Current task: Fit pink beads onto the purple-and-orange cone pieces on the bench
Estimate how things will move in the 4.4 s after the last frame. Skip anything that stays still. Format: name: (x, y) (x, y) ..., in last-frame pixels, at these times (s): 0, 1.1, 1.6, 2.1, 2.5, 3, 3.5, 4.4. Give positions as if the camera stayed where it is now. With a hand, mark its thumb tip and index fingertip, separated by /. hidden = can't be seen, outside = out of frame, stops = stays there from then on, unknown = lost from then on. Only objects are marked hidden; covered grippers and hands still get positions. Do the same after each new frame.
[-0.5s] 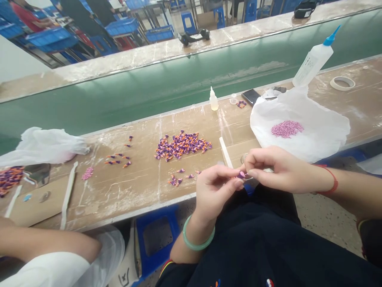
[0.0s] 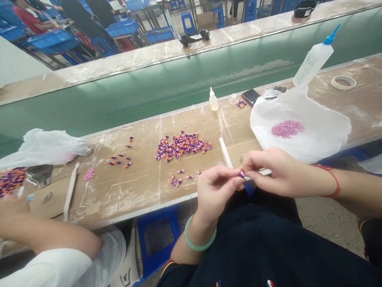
purple-and-orange cone piece: (241, 175) (218, 167) hidden hidden hidden hidden hidden hidden
small pink bead: (243, 173) (220, 167) hidden hidden hidden hidden hidden hidden
purple-and-orange cone piece: hidden hidden hidden hidden (175, 157) (192, 163) (199, 167) (266, 174)
left hand: (243, 179)/(240, 175) (218, 170)/(216, 170) (175, 159)/(175, 161) (176, 160)/(173, 152) (176, 159)/(174, 159) (192, 164)/(187, 164) (199, 168)/(194, 167) (269, 168)/(261, 173)
right hand: (249, 175)/(254, 182) (270, 149)/(265, 150) (289, 138)/(287, 140) (293, 135)/(289, 133) (281, 132)/(281, 134) (285, 128)/(282, 129) (285, 124)/(289, 124) (286, 159)/(285, 160)

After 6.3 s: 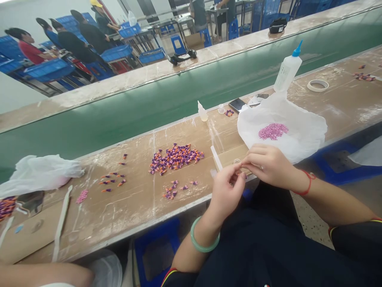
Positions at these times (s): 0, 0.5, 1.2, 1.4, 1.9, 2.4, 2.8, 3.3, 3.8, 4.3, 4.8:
purple-and-orange cone piece: (245, 175) (241, 173) (239, 172) (240, 173) (225, 173) (222, 179) (222, 175) (226, 181) (229, 181) stops
small pink bead: (241, 165) (240, 165) (240, 169) (241, 170) (237, 161) (232, 159) (224, 173) (228, 178) stops
left hand: (246, 173)/(248, 166) (243, 166)/(243, 173) (239, 169)/(237, 176) (239, 171)/(239, 177) (225, 173)/(224, 174) (227, 180)/(222, 182) (223, 178)/(222, 176) (229, 185)/(224, 182) (233, 185)/(229, 182) stops
right hand: (244, 163)/(246, 170) (242, 167)/(242, 170) (241, 170)/(243, 175) (242, 171)/(245, 176) (241, 165)/(247, 168) (237, 163)/(244, 165) (232, 166)/(238, 169) (236, 177)/(241, 182) (237, 178)/(243, 186) stops

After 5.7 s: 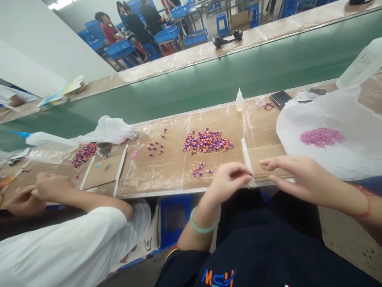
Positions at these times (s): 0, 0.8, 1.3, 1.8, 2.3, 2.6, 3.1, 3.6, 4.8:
purple-and-orange cone piece: hidden hidden hidden (222, 160) (234, 169) (237, 169) (267, 173) (286, 171) (277, 183)
small pink bead: hidden hidden hidden hidden hidden (318, 137) (295, 157) (289, 164) (280, 181)
left hand: (250, 176)/(249, 176) (201, 154)/(206, 154) (201, 154)/(202, 153) (225, 162)/(219, 165) (234, 168)/(231, 170) (237, 168)/(233, 169) (270, 172)/(264, 174) (289, 168)/(287, 168) (282, 187)/(273, 190)

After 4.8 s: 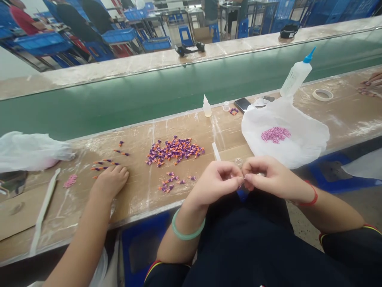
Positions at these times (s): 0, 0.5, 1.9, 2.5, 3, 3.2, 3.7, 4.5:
purple-and-orange cone piece: (242, 180) (226, 178) (224, 179) (229, 180) (231, 177) (229, 175) (228, 173) (196, 177)
small pink bead: (245, 178) (239, 169) (227, 177) (231, 178) (232, 175) (231, 174) (229, 172) hidden
left hand: (246, 183)/(240, 188) (228, 174)/(225, 174) (228, 181)/(225, 179) (233, 184)/(229, 180) (234, 180)/(231, 177) (231, 179)/(229, 176) (230, 178)/(227, 176) (193, 175)/(194, 176)
right hand: (247, 181)/(250, 185) (245, 175)/(250, 180) (234, 174)/(241, 179) (238, 180)/(241, 187) (238, 179)/(241, 185) (237, 176)/(238, 184) (233, 174)/(238, 182) (254, 157)/(255, 159)

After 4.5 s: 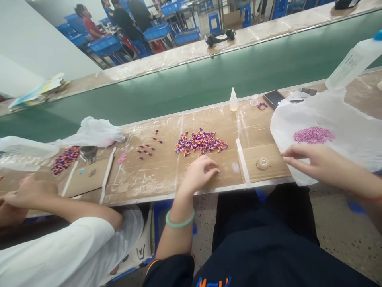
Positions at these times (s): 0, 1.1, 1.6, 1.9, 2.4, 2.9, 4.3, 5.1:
purple-and-orange cone piece: hidden hidden (201, 154) (201, 149) (240, 157) (287, 168) (325, 156) (312, 154)
small pink bead: hidden hidden hidden hidden (307, 135) (290, 156) (325, 138) (321, 142)
left hand: (215, 168)/(216, 169) (200, 159)/(198, 160) (200, 157)/(201, 156) (202, 151)/(201, 150) (241, 156)/(238, 156) (292, 162)/(286, 162) (338, 147)/(322, 154) (321, 145)/(320, 148)
right hand: (285, 159)/(286, 162) (308, 142)/(310, 138) (313, 139)/(310, 140) (317, 135)/(311, 135) (316, 135)/(314, 131) (293, 155)/(297, 147) (329, 140)/(325, 137) (328, 142)/(321, 148)

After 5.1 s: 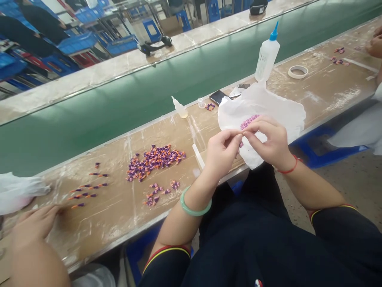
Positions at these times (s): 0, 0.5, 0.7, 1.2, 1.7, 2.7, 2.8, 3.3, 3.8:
purple-and-orange cone piece: (241, 144) (240, 148) (238, 150) (239, 152) (230, 164) (197, 175) (197, 175) (198, 181) (201, 187)
small pink bead: (242, 133) (240, 136) (239, 139) (241, 149) (238, 157) (216, 158) (216, 158) (202, 179) (204, 184)
left hand: (244, 135)/(245, 137) (246, 136)/(241, 144) (245, 138)/(238, 148) (244, 151)/(236, 158) (233, 156)/(232, 162) (198, 174)/(197, 176) (198, 174)/(196, 176) (200, 185)/(198, 183) (203, 192)/(200, 189)
right hand: (246, 132)/(244, 138) (243, 136)/(243, 143) (243, 138)/(242, 145) (243, 152)/(245, 156) (240, 160)/(242, 163) (218, 161)/(226, 163) (218, 162)/(226, 163) (206, 172)/(210, 176) (211, 182)/(211, 191)

